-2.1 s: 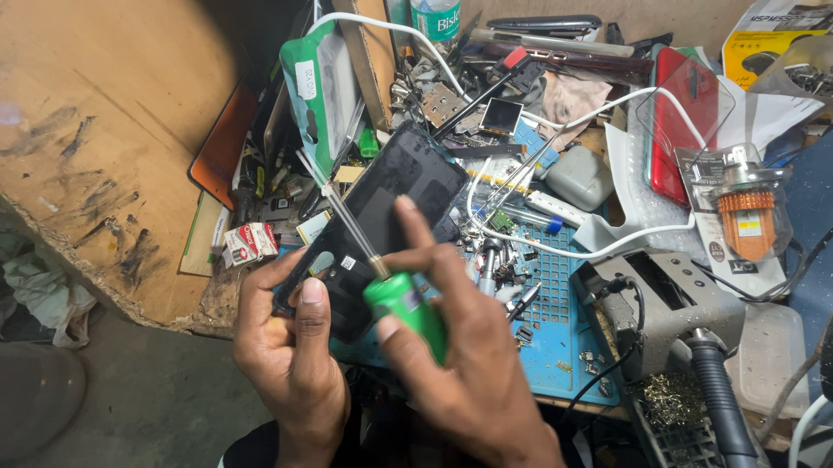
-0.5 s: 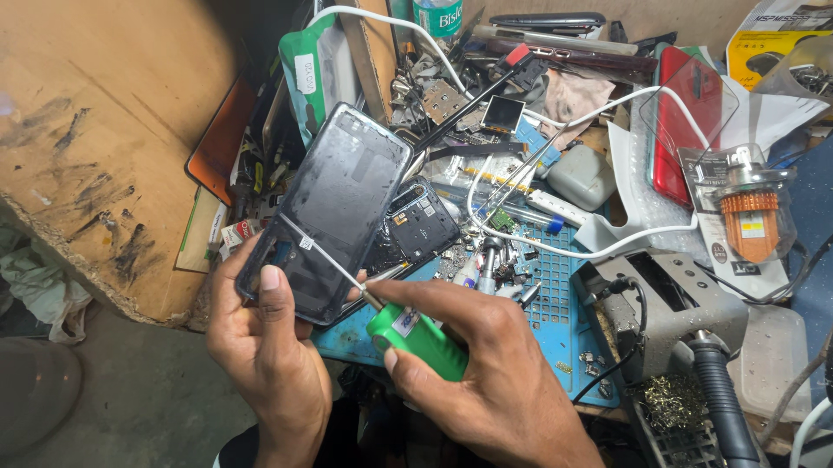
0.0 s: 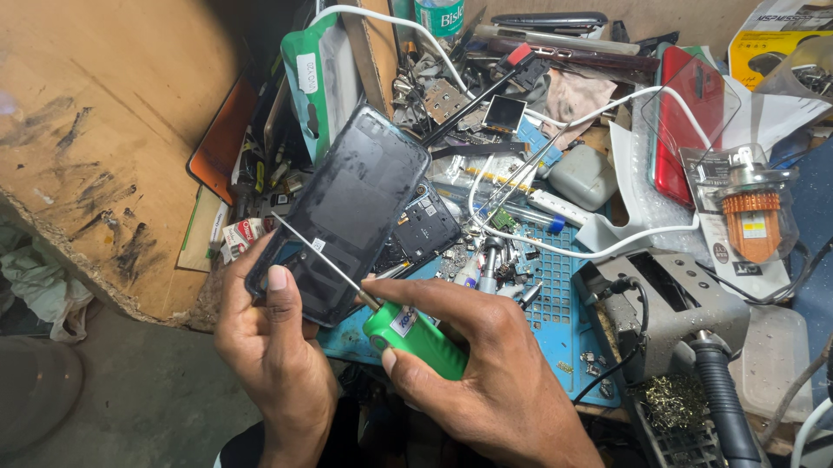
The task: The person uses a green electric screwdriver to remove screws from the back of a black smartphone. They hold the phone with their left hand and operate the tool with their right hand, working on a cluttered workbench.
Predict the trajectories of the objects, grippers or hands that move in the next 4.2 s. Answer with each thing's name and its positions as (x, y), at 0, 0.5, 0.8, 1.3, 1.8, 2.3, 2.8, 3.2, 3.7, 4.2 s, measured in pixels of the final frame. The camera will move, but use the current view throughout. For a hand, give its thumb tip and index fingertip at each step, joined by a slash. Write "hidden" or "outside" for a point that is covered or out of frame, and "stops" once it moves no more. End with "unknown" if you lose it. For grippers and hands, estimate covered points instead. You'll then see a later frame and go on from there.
black phone back cover: (341, 217) (415, 230) (417, 252) (404, 259) (416, 251) (417, 250) (418, 249) (418, 248) (417, 249) (401, 244)
green electric screwdriver: (414, 338) (458, 309) (464, 304) (452, 307) (465, 300) (466, 299) (467, 298) (467, 298) (466, 298) (457, 311)
left hand: (276, 267)/(282, 233) (302, 284)/(340, 257) (332, 269)/(344, 259) (335, 267)/(340, 275) (292, 256)/(286, 247) (268, 256)/(267, 264) (300, 257)/(289, 255) (278, 254)/(303, 243) (283, 261)/(277, 252) (378, 282)/(358, 226)
right hand: (400, 366)/(375, 290) (420, 294)/(449, 223) (418, 307)/(442, 238) (405, 315)/(424, 248) (422, 302)/(446, 232) (422, 300)/(446, 229) (423, 299)/(446, 230) (426, 299)/(449, 234) (423, 299)/(446, 233) (419, 288)/(433, 230)

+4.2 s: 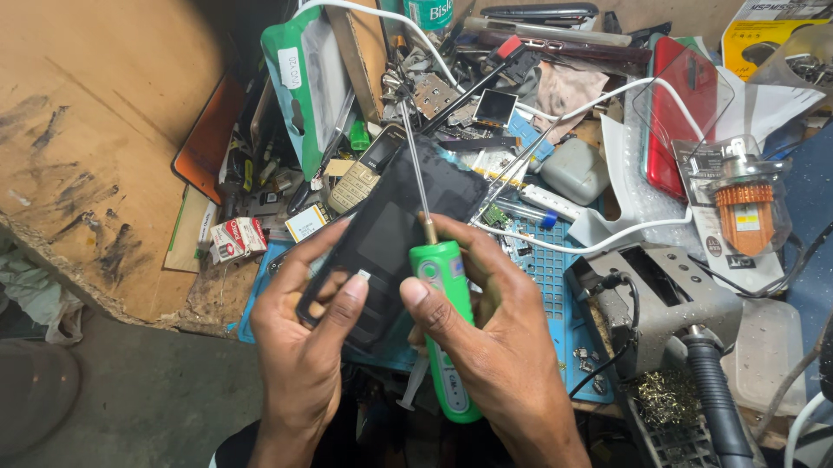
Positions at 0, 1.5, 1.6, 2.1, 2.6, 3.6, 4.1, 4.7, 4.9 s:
black phone back cover: (388, 244) (408, 260) (410, 260) (402, 272) (287, 226) (303, 229) (291, 218) (278, 204) (278, 205)
green electric screwdriver: (445, 312) (454, 321) (453, 321) (482, 318) (482, 303) (489, 313) (439, 345) (425, 353) (426, 352)
left hand: (365, 284)/(344, 227) (387, 320)/(379, 248) (388, 324)/(381, 251) (371, 300)/(374, 241) (239, 264)/(244, 217) (254, 267)/(260, 219) (207, 279)/(241, 204) (199, 278)/(220, 212) (196, 282)/(220, 212)
right hand: (405, 290)/(420, 230) (389, 323)/(419, 266) (385, 325)/(418, 269) (423, 297)/(459, 254) (430, 308)/(446, 256) (420, 289)/(470, 243) (400, 321)/(400, 275) (390, 345)/(370, 263) (390, 346)/(370, 261)

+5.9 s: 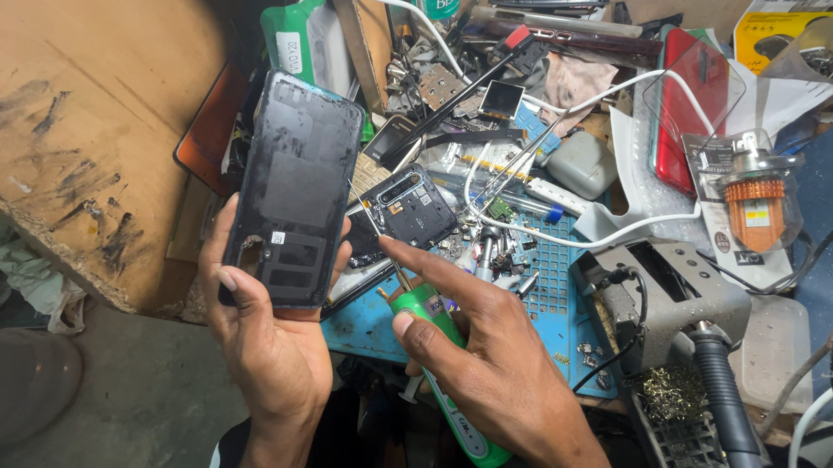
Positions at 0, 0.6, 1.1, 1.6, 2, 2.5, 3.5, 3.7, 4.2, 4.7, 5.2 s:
black phone back cover: (294, 191) (288, 190) (274, 185) (269, 190) (287, 192) (344, 210) (356, 224) (347, 221) (341, 217) (369, 233) (425, 275)
green electric screwdriver: (436, 346) (428, 364) (420, 372) (413, 378) (415, 366) (451, 349) (454, 339) (449, 344) (448, 344) (470, 330) (482, 329)
left hand: (213, 265)/(234, 196) (225, 265)/(244, 187) (214, 266)/(231, 190) (208, 274)/(219, 196) (226, 268)/(242, 197) (278, 267)/(310, 212) (284, 273)/(316, 219) (278, 270)/(314, 217) (267, 270)/(300, 212) (278, 268)/(320, 217) (303, 259)/(364, 229)
right hand: (397, 324)/(385, 247) (397, 351)/(377, 271) (401, 372)/(382, 296) (395, 389)/(378, 312) (392, 359)/(385, 290) (422, 303)/(426, 230) (429, 286)/(433, 218) (430, 301)/(435, 224) (425, 296)/(433, 220) (462, 262)/(463, 215) (450, 270)/(471, 229)

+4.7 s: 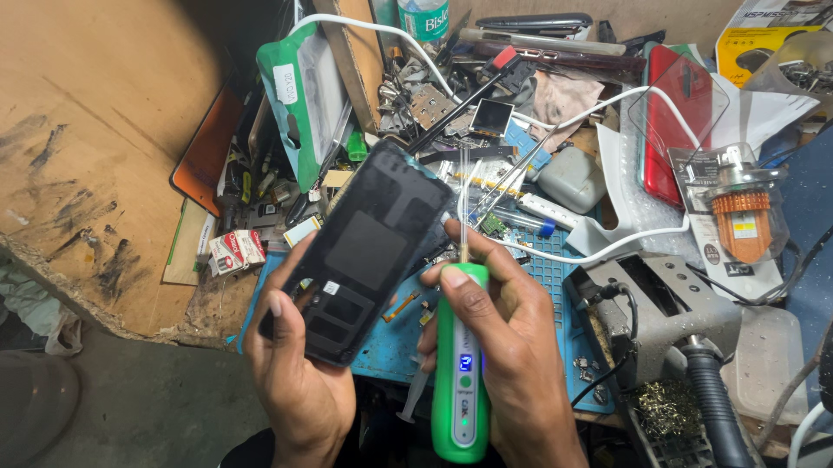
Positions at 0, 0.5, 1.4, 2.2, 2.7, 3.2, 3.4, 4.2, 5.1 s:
black phone back cover: (361, 252) (416, 292) (337, 335) (332, 339) stops
green electric screwdriver: (462, 346) (473, 346) (458, 352) (412, 381) (415, 377) (411, 380) stops
left hand: (270, 290)/(313, 238) (295, 281)/(356, 248) (318, 271)/(324, 259) (316, 271)/(314, 235) (315, 270)/(313, 238) (313, 274)/(312, 239) (313, 272)/(312, 237) (312, 274)/(309, 234) (311, 274)/(306, 234)
right hand: (452, 279)/(453, 232) (440, 288)/(460, 246) (415, 300)/(432, 245) (384, 380)/(366, 291) (384, 375)/(368, 291) (384, 378)/(370, 292) (384, 380)/(373, 294) (384, 384)/(364, 288) (378, 389)/(368, 290)

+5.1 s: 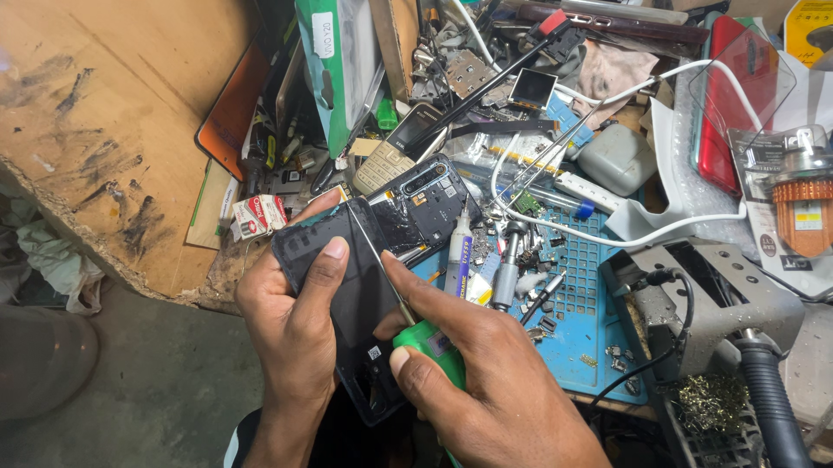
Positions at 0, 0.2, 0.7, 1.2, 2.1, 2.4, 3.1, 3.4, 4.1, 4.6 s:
black phone back cover: (354, 309) (355, 309) (355, 310) (355, 310) (355, 312) (354, 313) (355, 311) (357, 310) (364, 294) (367, 293)
green electric screwdriver: (432, 361) (433, 360) (439, 358) (433, 363) (432, 365) (433, 365) (434, 363) (430, 367) (405, 391) (402, 395)
left hand: (338, 242)/(334, 201) (340, 242)/(335, 201) (339, 242)/(332, 199) (339, 242)/(329, 199) (337, 244)/(331, 199) (337, 244)/(329, 198) (337, 247)/(326, 197) (341, 247)/(323, 193) (350, 246)/(316, 192) (349, 248)/(324, 197)
right hand: (405, 366)/(397, 263) (408, 363)/(397, 262) (411, 360)/(395, 263) (409, 367)/(397, 267) (406, 367)/(394, 263) (405, 365)/(393, 263) (405, 366)/(393, 262) (404, 369)/(385, 267) (377, 404)/(345, 286) (372, 405)/(340, 300)

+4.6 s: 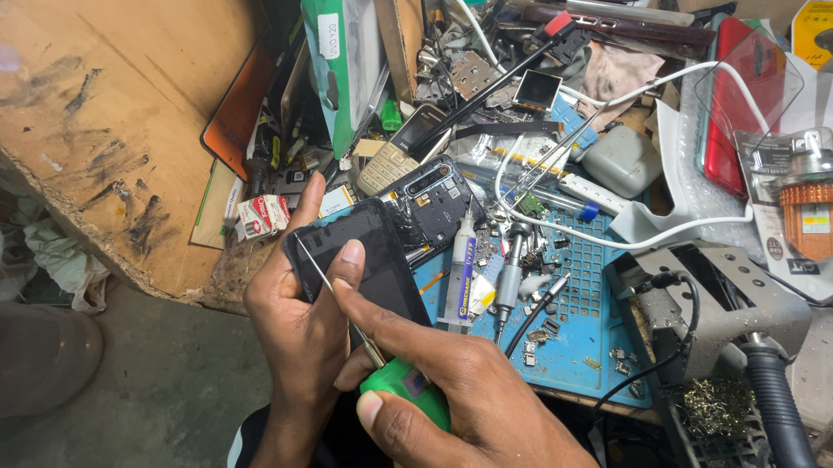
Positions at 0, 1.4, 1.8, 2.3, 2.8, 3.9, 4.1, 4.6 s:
left hand: (355, 248)/(330, 197) (360, 248)/(319, 186) (361, 246)/(318, 185) (366, 256)/(326, 191) (365, 248)/(323, 186) stops
right hand: (378, 406)/(346, 300) (379, 405)/(350, 296) (376, 408)/(348, 296) (368, 416)/(343, 303) (388, 411)/(356, 305) (387, 414)/(357, 304) (383, 414)/(354, 301) (394, 414)/(357, 293)

